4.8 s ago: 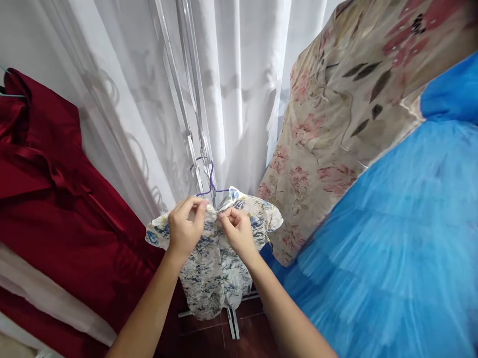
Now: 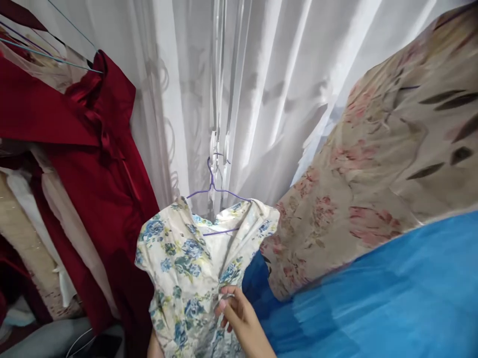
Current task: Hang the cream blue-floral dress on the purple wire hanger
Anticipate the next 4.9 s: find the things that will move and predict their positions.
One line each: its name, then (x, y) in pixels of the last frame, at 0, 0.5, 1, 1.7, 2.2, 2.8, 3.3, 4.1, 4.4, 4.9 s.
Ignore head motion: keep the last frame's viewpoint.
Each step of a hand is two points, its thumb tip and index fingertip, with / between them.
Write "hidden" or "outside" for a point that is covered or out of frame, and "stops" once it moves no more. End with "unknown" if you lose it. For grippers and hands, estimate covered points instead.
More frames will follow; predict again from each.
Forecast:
cream blue-floral dress: (200, 273) (192, 257) (187, 257) (220, 257) (220, 251) (200, 253) (199, 250) (217, 310) (218, 332) (225, 300)
right hand: (221, 300)/(218, 298) (203, 270)/(203, 284) (202, 268)/(200, 283) (219, 301)/(220, 314) (219, 281)/(219, 292) (208, 208)/(206, 216) (206, 222)/(210, 229) (207, 322)/(209, 293) (220, 310)/(214, 312) (278, 256)/(283, 258)

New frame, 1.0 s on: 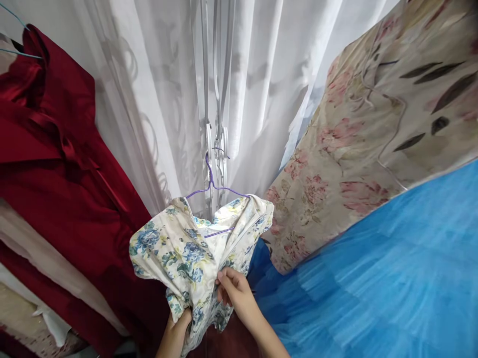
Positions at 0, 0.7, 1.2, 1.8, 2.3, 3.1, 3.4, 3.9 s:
cream blue-floral dress: (200, 264) (234, 255) (232, 249) (215, 258) (218, 258) (245, 310) (251, 331) (251, 298)
right hand: (219, 271)/(218, 286) (245, 301)/(247, 311) (241, 281)/(242, 292) (218, 211)/(217, 220) (217, 226)/(223, 232) (236, 324)/(230, 294) (249, 310)/(241, 312) (294, 244)/(297, 244)

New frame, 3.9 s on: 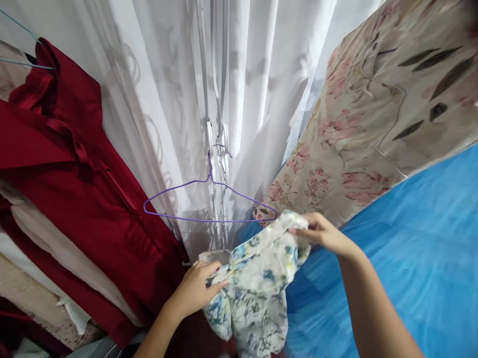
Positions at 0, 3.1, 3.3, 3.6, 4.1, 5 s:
cream blue-floral dress: (254, 283) hidden (217, 259) (212, 259) (226, 259) (228, 237)
right hand: (294, 232)/(297, 233) (317, 237)/(314, 233) (250, 267)/(251, 279) (226, 280)/(229, 292) (240, 282)/(244, 290) (234, 197)/(230, 203)

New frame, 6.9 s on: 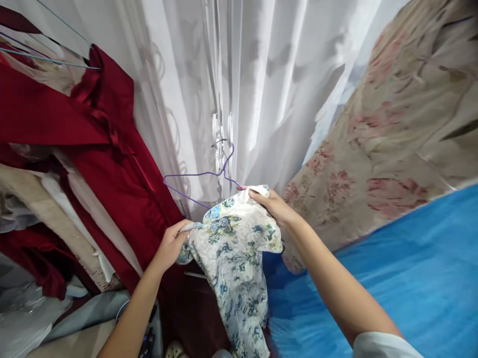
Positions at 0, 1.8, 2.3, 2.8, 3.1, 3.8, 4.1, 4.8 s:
cream blue-floral dress: (235, 261) hidden (216, 236) (202, 228) (199, 233) (222, 231) (226, 237) (213, 219)
right hand: (248, 193)/(240, 187) (259, 301)/(241, 311) (219, 250)/(223, 255) (205, 246)/(209, 254) (204, 246)/(203, 261) (215, 189)/(208, 200) (220, 187)/(211, 197) (207, 219)/(207, 234)

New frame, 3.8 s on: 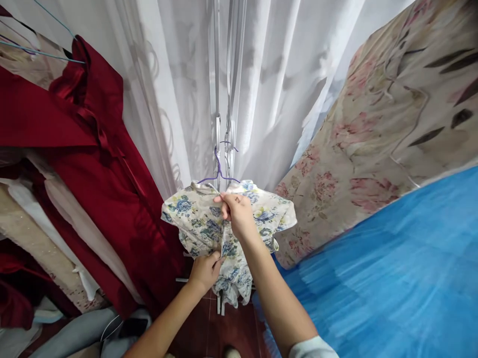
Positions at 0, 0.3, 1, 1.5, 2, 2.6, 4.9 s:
cream blue-floral dress: (226, 234) (231, 241) (217, 223) (239, 269) (283, 288) (215, 242) hidden
left hand: (222, 260)/(222, 262) (224, 251)/(222, 251) (154, 184)/(160, 190) (236, 244)/(240, 249) (248, 289)/(241, 287) (156, 204)/(157, 203) unknown
right hand: (221, 192)/(214, 204) (228, 191)/(218, 201) (212, 223)/(213, 239) (228, 266)/(229, 256) (294, 219)/(296, 228) (250, 197)/(246, 199) outside

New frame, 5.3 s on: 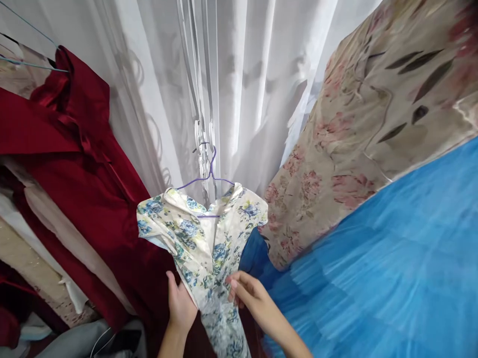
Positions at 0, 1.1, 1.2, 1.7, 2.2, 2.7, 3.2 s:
cream blue-floral dress: (209, 251) (209, 236) (210, 240) (212, 244) (203, 221) (222, 268) (260, 280)
left hand: (185, 269)/(198, 261) (213, 273)/(217, 272) (214, 272)/(216, 277) (194, 231)/(195, 217) (140, 181)/(142, 183) (205, 242)/(206, 247) (226, 290)/(227, 282)
right hand: (231, 281)/(227, 288) (205, 229)/(203, 246) (205, 205)/(201, 220) (205, 198)/(200, 211) (201, 230)/(207, 245) (210, 277)/(212, 267) (272, 228)/(276, 234)

